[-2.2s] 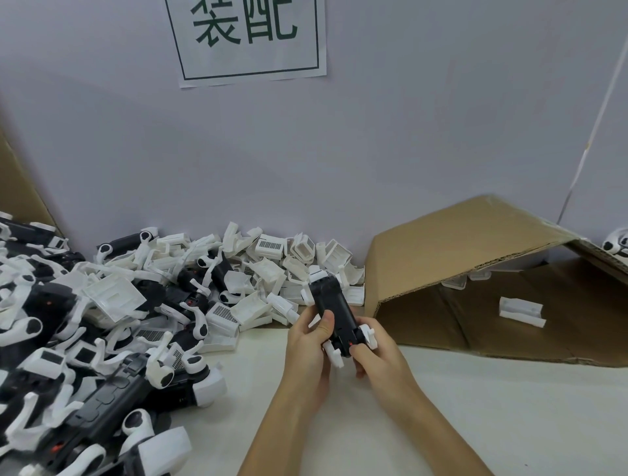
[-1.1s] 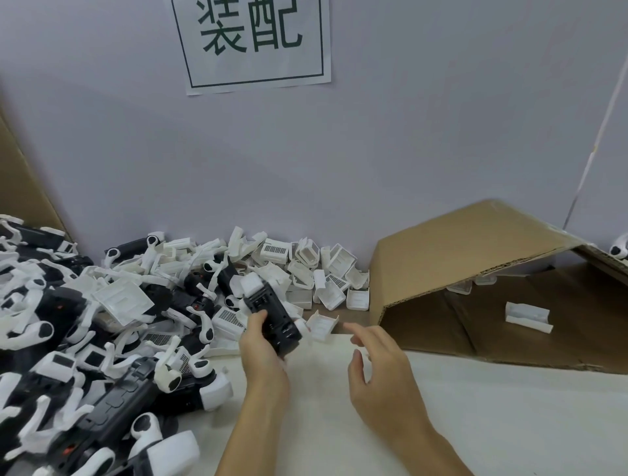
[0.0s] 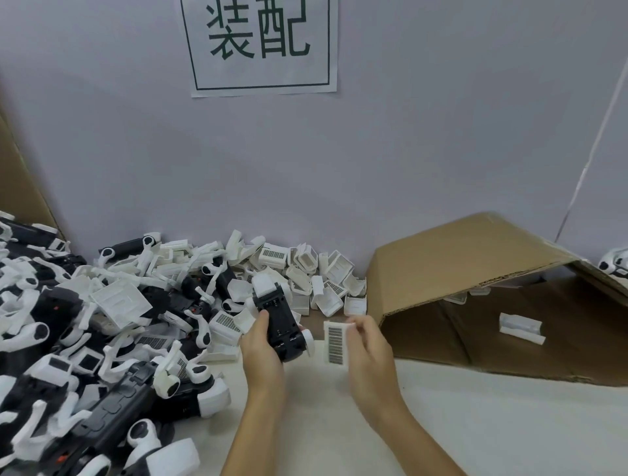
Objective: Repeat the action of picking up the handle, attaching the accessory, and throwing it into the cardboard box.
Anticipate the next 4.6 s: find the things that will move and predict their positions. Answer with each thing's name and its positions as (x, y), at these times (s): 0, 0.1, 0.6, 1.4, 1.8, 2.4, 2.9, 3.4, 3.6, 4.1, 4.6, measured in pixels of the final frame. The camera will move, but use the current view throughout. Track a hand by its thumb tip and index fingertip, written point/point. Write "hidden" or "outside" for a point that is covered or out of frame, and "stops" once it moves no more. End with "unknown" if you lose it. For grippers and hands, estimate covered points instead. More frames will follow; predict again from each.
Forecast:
black toy handle body with white legs: (280, 320) (288, 319) (328, 328) (356, 335) (348, 341) (350, 344) (351, 341) (346, 336) (347, 336) (350, 335) (337, 326)
white cover with black grid pattern: (338, 343) (353, 357) (371, 348) (365, 342) (349, 345) (351, 348) (350, 344) (346, 336) (348, 334) (351, 334) (339, 327)
left hand: (264, 312)/(290, 314) (273, 312)/(295, 314) (320, 319)/(336, 317) (365, 330)/(372, 318) (346, 328)/(363, 322) (346, 318)/(365, 335) (345, 320)/(362, 332) (343, 330)/(357, 328) (347, 324)/(361, 330) (358, 340)/(360, 317) (337, 314)/(347, 313)
right hand: (349, 323)/(339, 333) (361, 338)/(351, 338) (349, 330)/(358, 330) (348, 335)/(352, 331) (355, 333)/(342, 333) (362, 323)/(338, 332) (358, 325)/(337, 328) (350, 331)/(337, 324) (354, 327)/(337, 328) (359, 328)/(343, 321) (352, 332)/(347, 318)

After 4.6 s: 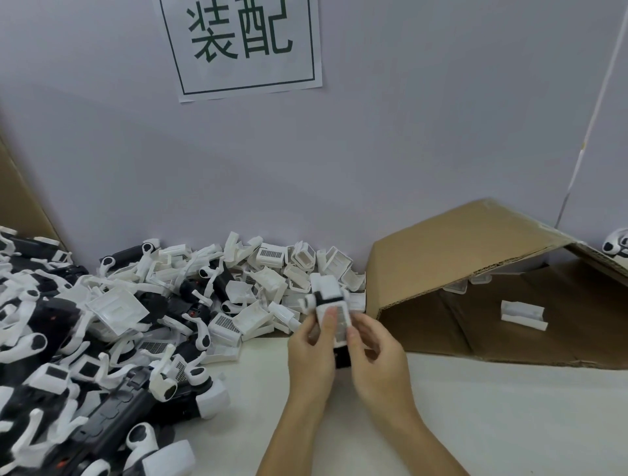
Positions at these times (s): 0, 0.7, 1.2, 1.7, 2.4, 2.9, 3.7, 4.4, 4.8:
black toy handle body with white legs: (333, 322) (328, 329) (327, 327) (323, 333) (334, 321) (314, 329) (533, 191) hidden hidden
white cover with black grid pattern: (335, 323) (333, 319) (330, 320) (314, 329) (340, 311) (321, 319) (539, 201) hidden hidden
left hand: (332, 309)/(343, 309) (286, 302)/(291, 300) (306, 309)/(301, 298) (293, 311)/(301, 309) (314, 313)/(308, 296) (291, 307)/(286, 295) (265, 319)/(274, 307) (289, 336)/(305, 327) (285, 259)/(275, 247)
right hand: (349, 327)/(343, 314) (359, 318)/(346, 333) (348, 321)/(346, 313) (326, 364)/(336, 317) (358, 319)/(350, 318) (327, 342)/(316, 347) (396, 274)/(383, 266) (340, 355)/(322, 345) (342, 352)/(322, 348)

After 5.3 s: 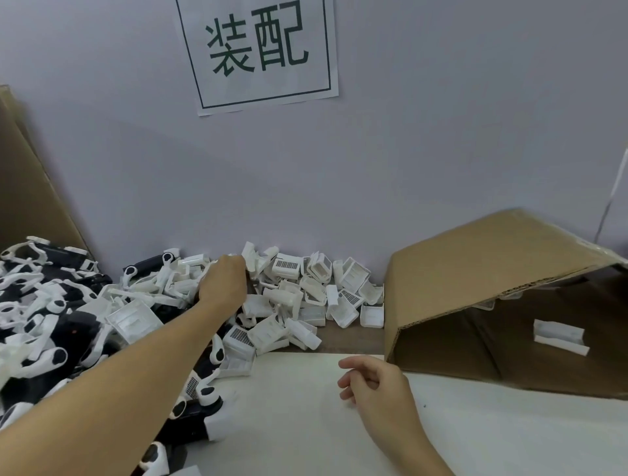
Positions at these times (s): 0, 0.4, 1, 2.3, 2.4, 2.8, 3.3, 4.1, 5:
black toy handle body with white legs: (238, 290) (266, 240) (340, 315) (355, 326) (347, 326) (361, 337) (362, 341) (367, 362) (368, 358)
white plastic cover: hidden (275, 270) (344, 356) hidden hidden hidden hidden hidden hidden
left hand: (226, 277)/(234, 278) (248, 228)/(255, 234) (303, 324)/(306, 313) (357, 322)/(363, 316) (348, 319)/(356, 313) (366, 335)/(373, 322) (367, 332)/(370, 325) (347, 370)/(370, 350) (342, 369)/(372, 347)
right hand: (356, 372)/(337, 369) (358, 373)/(338, 368) (360, 360)/(363, 340) (334, 365)/(377, 328) (330, 365)/(367, 328) (334, 370)/(350, 333) (334, 379)/(346, 363) (342, 364)/(353, 339) (344, 358)/(361, 337)

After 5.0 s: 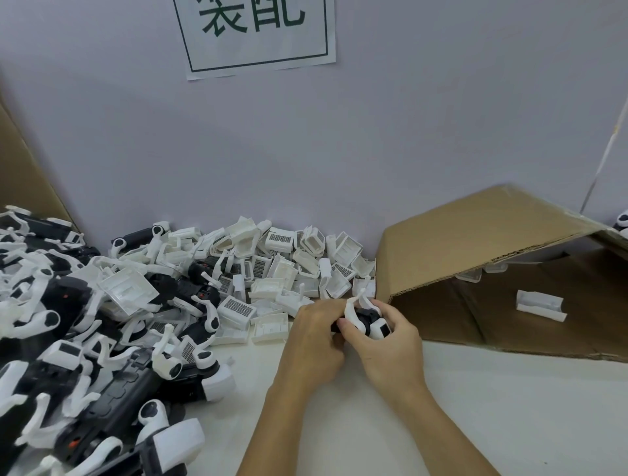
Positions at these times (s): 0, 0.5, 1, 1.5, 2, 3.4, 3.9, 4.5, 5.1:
black toy handle body with white legs: (361, 322) (302, 288) (304, 298) (325, 308) (330, 306) (333, 306) (332, 304) (333, 299) (334, 286)
left hand: (335, 334)/(365, 314) (287, 279)/(307, 282) (300, 282)/(318, 284) (315, 289)/(328, 287) (322, 290)/(333, 291) (327, 292)/(336, 289) (326, 291)/(338, 288) (326, 288)/(332, 291) (318, 288)/(339, 291)
right hand: (338, 323)/(355, 304) (353, 315)/(352, 294) (360, 320)/(350, 301) (336, 329)/(330, 308) (343, 335)/(332, 309) (338, 331)/(338, 309) (347, 338)/(334, 310) (338, 328)/(338, 312) (351, 325)/(356, 297)

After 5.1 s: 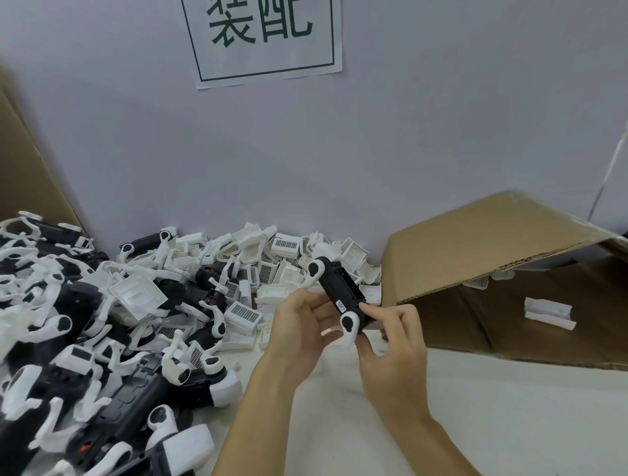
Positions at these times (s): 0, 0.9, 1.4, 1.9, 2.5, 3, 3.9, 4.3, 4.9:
black toy handle body with white legs: (341, 292) (291, 291) (297, 296) (299, 297) (314, 302) (347, 314) (349, 314) (343, 317) (354, 325)
white cover with black grid pattern: hidden (356, 343) (342, 376) (344, 348) (355, 347) (367, 315) (356, 318) (343, 318) (354, 328)
left hand: (325, 295)/(346, 298) (281, 292)/(295, 290) (288, 293)/(301, 295) (290, 297)/(304, 295) (305, 301)/(317, 304) (345, 307)/(359, 292) (362, 299)/(365, 293) (344, 295)/(359, 304) (359, 298)/(369, 317)
right hand: (358, 332)/(363, 304) (358, 339)/(354, 325) (332, 376)/(312, 361) (336, 352)/(327, 325) (348, 351)/(349, 316) (356, 318)/(383, 291) (348, 322)/(365, 295) (355, 319)/(349, 311) (363, 307)/(339, 308)

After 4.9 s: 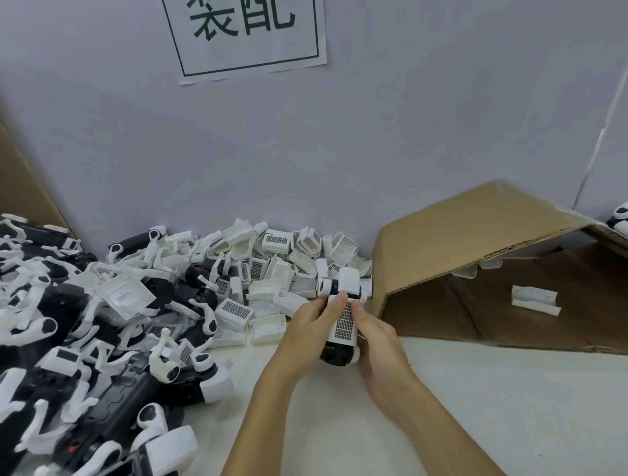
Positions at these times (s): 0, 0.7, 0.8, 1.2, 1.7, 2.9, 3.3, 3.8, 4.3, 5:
black toy handle body with white legs: (342, 318) (351, 317) (350, 317) (343, 316) (342, 311) (340, 298) (334, 310) (333, 298) (319, 310) (420, 147)
white cover with black grid pattern: (342, 321) (352, 320) (351, 320) (343, 318) (343, 310) (339, 290) (335, 299) (329, 295) (319, 304) hidden
left hand: (347, 291)/(358, 309) (346, 293)/(356, 319) (346, 291)/(358, 318) (339, 299)/(354, 311) (349, 312)/(346, 301) (303, 280)/(320, 307) (304, 282)/(315, 286) (293, 276)/(303, 275) (288, 273)/(286, 268) (250, 318)/(255, 310)
right hand: (351, 299)/(329, 301) (360, 296)/(333, 306) (358, 296)/(333, 305) (349, 303)/(330, 304) (349, 306)/(334, 305) (336, 311)/(347, 294) (360, 304)/(339, 307) (332, 325)/(346, 293) (314, 331)/(320, 310) (443, 177)/(387, 176)

